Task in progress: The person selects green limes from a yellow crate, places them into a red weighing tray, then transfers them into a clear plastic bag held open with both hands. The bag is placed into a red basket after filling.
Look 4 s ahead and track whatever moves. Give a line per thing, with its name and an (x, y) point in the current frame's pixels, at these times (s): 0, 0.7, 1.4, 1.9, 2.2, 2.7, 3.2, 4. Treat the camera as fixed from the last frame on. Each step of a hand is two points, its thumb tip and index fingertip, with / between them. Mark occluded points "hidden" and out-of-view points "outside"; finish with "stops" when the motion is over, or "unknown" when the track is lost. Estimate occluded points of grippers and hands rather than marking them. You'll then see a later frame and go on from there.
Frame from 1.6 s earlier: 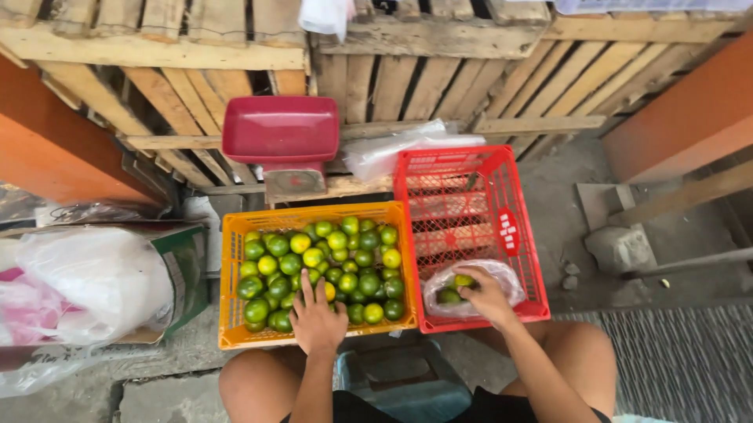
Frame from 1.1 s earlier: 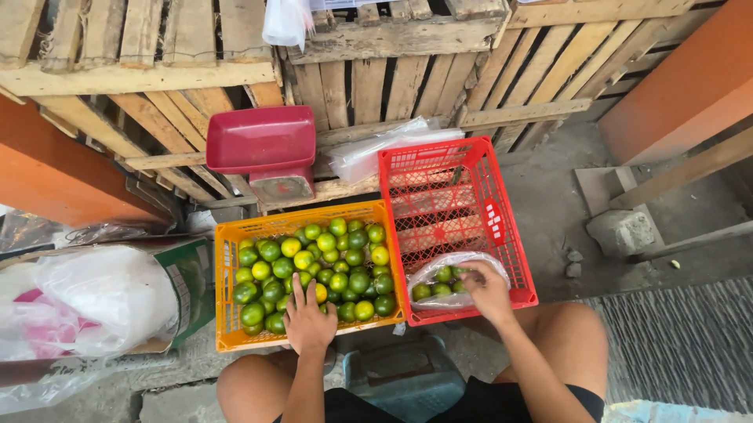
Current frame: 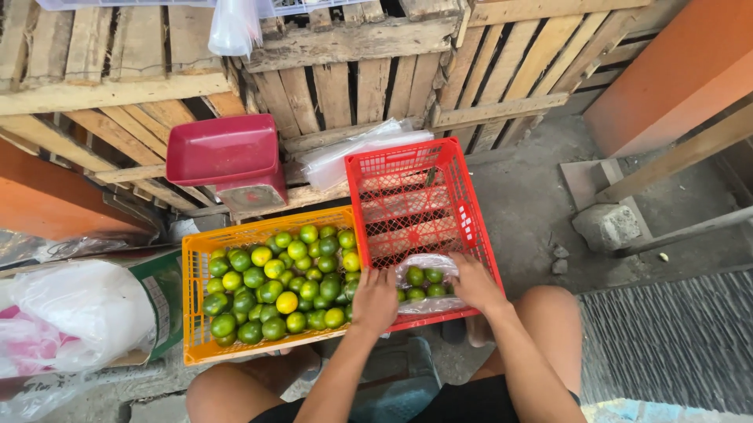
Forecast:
left hand: (392, 294)/(393, 271) (402, 278)/(391, 271) (364, 279)/(359, 271) (398, 284)/(393, 271) (394, 295)/(387, 283) (361, 275)/(358, 271) (383, 283)/(378, 272) (378, 275)/(376, 271)
right hand: (453, 279)/(448, 254) (466, 252)/(468, 242) (472, 267)/(474, 259) (469, 255)/(469, 252) (462, 266)/(459, 251) (485, 256)/(483, 242) (477, 267)/(475, 248) (483, 268)/(481, 258)

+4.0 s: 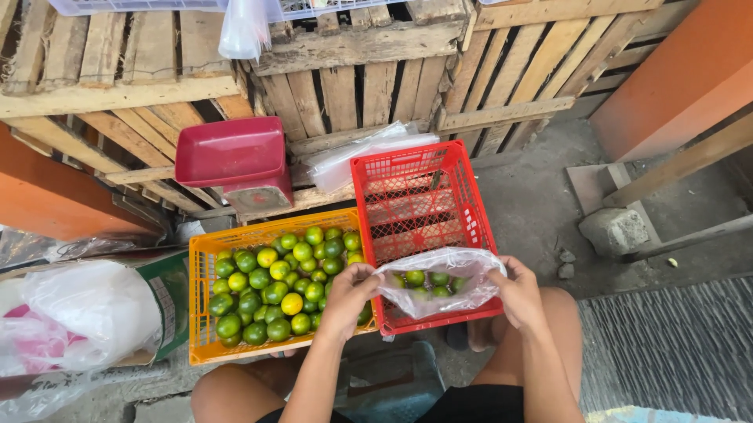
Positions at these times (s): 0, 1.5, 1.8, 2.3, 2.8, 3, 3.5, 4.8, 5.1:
left hand: (382, 277)/(380, 273) (369, 278)/(369, 270) (352, 273)/(349, 270) (367, 278)/(366, 278) (370, 287)/(369, 286) (370, 282)/(372, 278) (359, 263)/(358, 265) (358, 274)/(349, 281) (362, 268)/(355, 271)
right hand: (488, 271)/(485, 261) (510, 278)/(512, 254) (527, 276)/(519, 263) (523, 271)/(518, 258) (532, 258)/(525, 252) (531, 266)/(519, 254) (548, 268)/(539, 257) (537, 266)/(528, 262) (543, 251)/(538, 252)

